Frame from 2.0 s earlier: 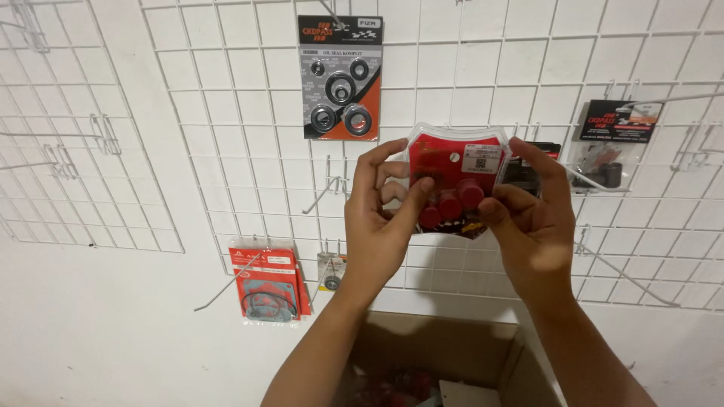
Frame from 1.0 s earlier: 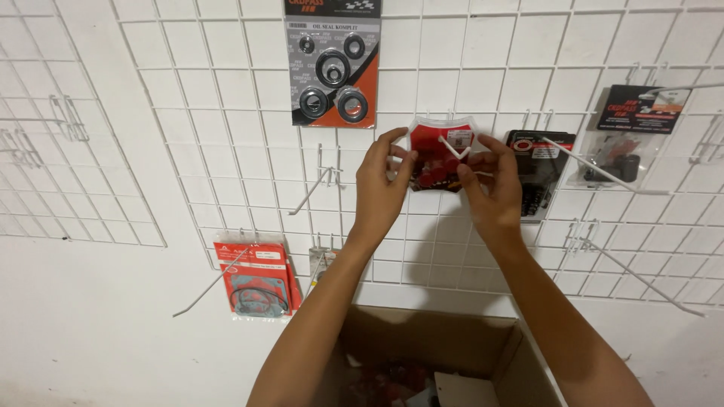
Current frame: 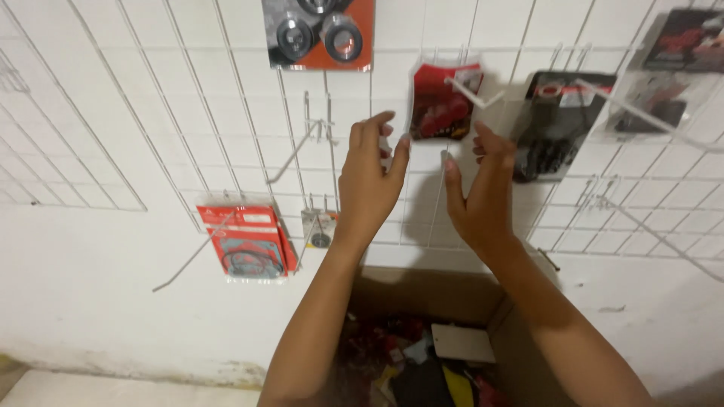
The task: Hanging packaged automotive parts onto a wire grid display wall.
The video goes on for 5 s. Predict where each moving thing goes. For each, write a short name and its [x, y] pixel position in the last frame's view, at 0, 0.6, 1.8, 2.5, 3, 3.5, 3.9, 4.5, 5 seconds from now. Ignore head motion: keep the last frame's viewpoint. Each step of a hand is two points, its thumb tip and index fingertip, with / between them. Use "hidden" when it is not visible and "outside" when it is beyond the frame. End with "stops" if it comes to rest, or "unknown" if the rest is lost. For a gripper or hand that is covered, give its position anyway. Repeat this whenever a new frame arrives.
red blister pack of hollow rollers: hidden hidden [458, 286] [465, 306] [458, 304] [451, 302] [438, 307] [446, 299] [446, 297]
gray and yellow cloth: [436, 384] outside [512, 288] [488, 271] [466, 278] [480, 270] [465, 278] [484, 270] [463, 279]
left hand: [409, 140]/[393, 118] [396, 309]/[391, 312] [459, 312]/[451, 254] [467, 330]/[463, 280] [463, 328]/[461, 287] [459, 325]/[450, 270] [430, 265]/[461, 276] [427, 254]/[443, 262] [423, 264]/[456, 277]
right hand: [450, 160]/[476, 123] outside/[423, 364] [519, 295]/[525, 257] [497, 286]/[474, 274] [475, 298]/[446, 302] [484, 282]/[466, 285] [468, 294]/[449, 297] [486, 287]/[468, 285] [459, 297]/[445, 299]

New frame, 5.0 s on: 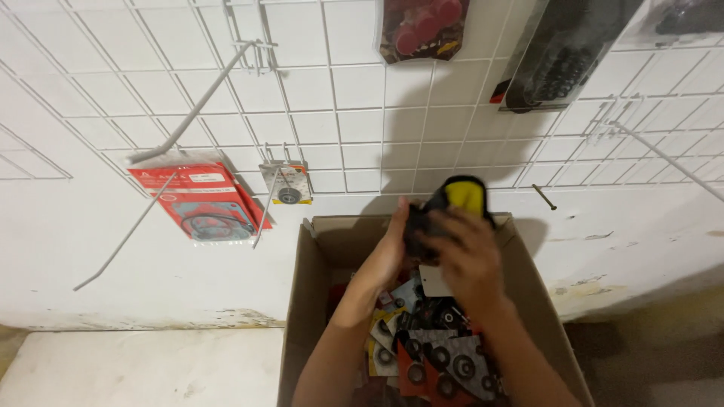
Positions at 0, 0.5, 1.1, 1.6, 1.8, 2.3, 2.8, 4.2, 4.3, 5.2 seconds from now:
red blister pack of hollow rollers: [429, 238] [429, 237] [421, 260] [435, 244] [431, 244] [420, 245] [435, 244] [429, 256] [432, 241] hidden
gray and yellow cloth: [448, 215] [472, 205] [449, 215] [476, 205] [447, 224] [463, 215] [480, 208] [465, 217] [479, 209] [464, 216]
left hand: [402, 202]/[440, 212] [409, 186]/[422, 188] [398, 189]/[416, 187] [396, 203]/[415, 201] [398, 193]/[420, 195] [407, 195]/[421, 193] [397, 199]/[415, 196] [396, 198]/[416, 195] [391, 202]/[413, 195] [419, 205]/[435, 192]
right hand: [444, 235]/[429, 238] [466, 217]/[451, 217] [447, 234]/[432, 236] [474, 221]/[453, 219] [437, 249]/[415, 254] [459, 235]/[440, 234] [473, 223]/[457, 220] [462, 237]/[440, 234] [477, 222]/[456, 219] [452, 234]/[427, 231]

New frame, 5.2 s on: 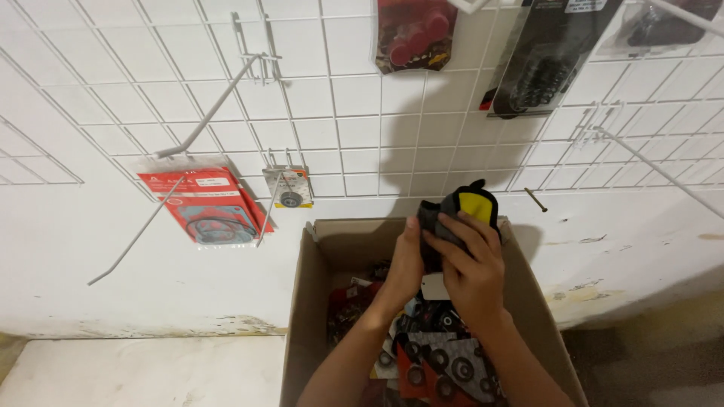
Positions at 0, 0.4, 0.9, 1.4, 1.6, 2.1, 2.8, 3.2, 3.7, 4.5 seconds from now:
gray and yellow cloth: [458, 222] [457, 221] [478, 210] [457, 221] [476, 210] [458, 220] [452, 220] [444, 221] [466, 211] [478, 214]
left hand: [415, 211]/[430, 199] [408, 207]/[431, 197] [389, 205]/[413, 200] [412, 210]/[432, 201] [390, 205]/[413, 201] [412, 206]/[426, 198] [395, 208]/[411, 209] [402, 189]/[415, 195] [406, 202]/[402, 201] [409, 200]/[398, 200]
right hand: [447, 239]/[423, 235] [447, 237]/[424, 237] [472, 223]/[454, 221] [447, 242]/[423, 241] [474, 225]/[453, 222] [449, 242]/[423, 241] [446, 238]/[429, 245] [427, 247]/[426, 258] [467, 225]/[448, 229] [477, 224]/[460, 219]

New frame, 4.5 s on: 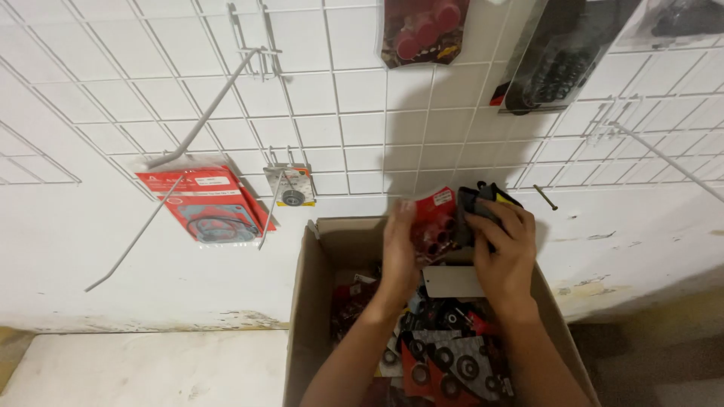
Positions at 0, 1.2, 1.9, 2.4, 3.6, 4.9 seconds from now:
red blister pack of hollow rollers: [432, 225] [383, 208] [413, 208] [419, 215] [439, 242] hidden
gray and yellow cloth: [483, 211] [464, 243] [435, 234] [439, 230] [482, 215] [464, 230]
left hand: [412, 197]/[400, 196] [359, 209]/[358, 169] [388, 203]/[408, 177] [404, 204]/[426, 184] [419, 215]/[450, 212] [421, 222]/[439, 225]
right hand: [482, 221]/[465, 217] [456, 227]/[453, 218] [422, 245]/[419, 232] [430, 242]/[433, 225] [477, 221]/[472, 214] [439, 243]/[435, 238]

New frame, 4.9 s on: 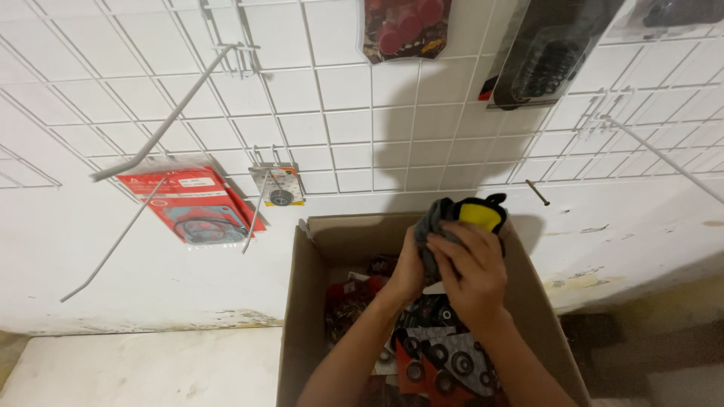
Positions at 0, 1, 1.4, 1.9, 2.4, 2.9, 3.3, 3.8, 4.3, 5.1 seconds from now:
red blister pack of hollow rollers: hidden [434, 245] [431, 238] [434, 242] [416, 230] [401, 222] [404, 227] [411, 234] [415, 223] [414, 213]
gray and yellow cloth: [456, 227] [467, 217] [481, 244] [472, 248] [457, 253] [454, 260] [457, 261] [459, 266] [456, 251] [453, 259]
left hand: [414, 219]/[433, 222] [412, 218]/[435, 222] [419, 192]/[398, 206] [436, 211]/[442, 245] [399, 202]/[417, 232] [382, 191]/[402, 205] [383, 201]/[397, 227] [404, 208]/[415, 237] [395, 220]/[414, 222] [421, 214]/[423, 221]
right hand: [432, 241]/[427, 236] [464, 230]/[452, 229] [488, 214]/[483, 206] [476, 228]/[482, 205] [455, 235]/[462, 222] [442, 245]/[447, 233] [444, 241]/[450, 235] [448, 243]/[457, 236] [470, 229]/[478, 226] [459, 239]/[472, 239]

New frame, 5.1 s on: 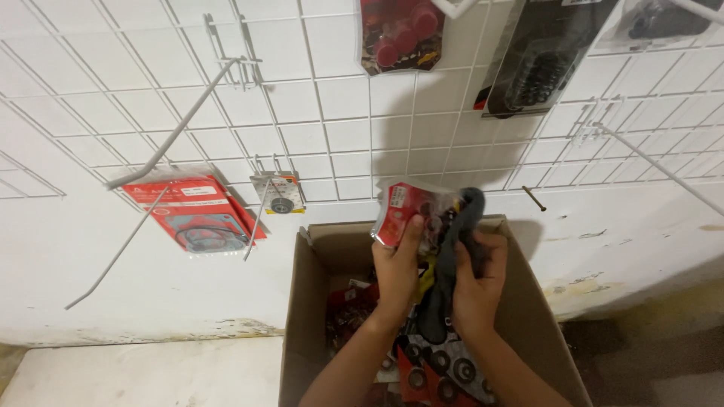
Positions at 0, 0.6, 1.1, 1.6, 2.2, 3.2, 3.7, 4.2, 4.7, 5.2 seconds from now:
red blister pack of hollow rollers: [412, 219] [430, 225] [433, 224] [419, 211] [435, 211] [400, 247] [414, 257] [437, 241] [401, 264] [409, 286]
gray and yellow cloth: [451, 265] [461, 259] [459, 262] [445, 261] [465, 251] [464, 252] [434, 255] [415, 281] [431, 267] [451, 263]
left hand: [419, 220]/[422, 227] [436, 230]/[432, 239] [410, 228]/[417, 259] [399, 228]/[421, 220] [437, 239]/[419, 208] [410, 224]/[425, 223] [425, 240]/[441, 229] [424, 226]/[438, 241] [417, 222]/[429, 245] [419, 224]/[429, 255]
right hand: [457, 244]/[469, 244] [468, 239]/[478, 233] [464, 256]/[477, 244] [443, 262]/[459, 253] [462, 253]/[484, 248] [468, 235]/[467, 212] [433, 266]/[436, 243] [404, 302]/[405, 284] [399, 305]/[427, 267] [443, 246]/[452, 242]

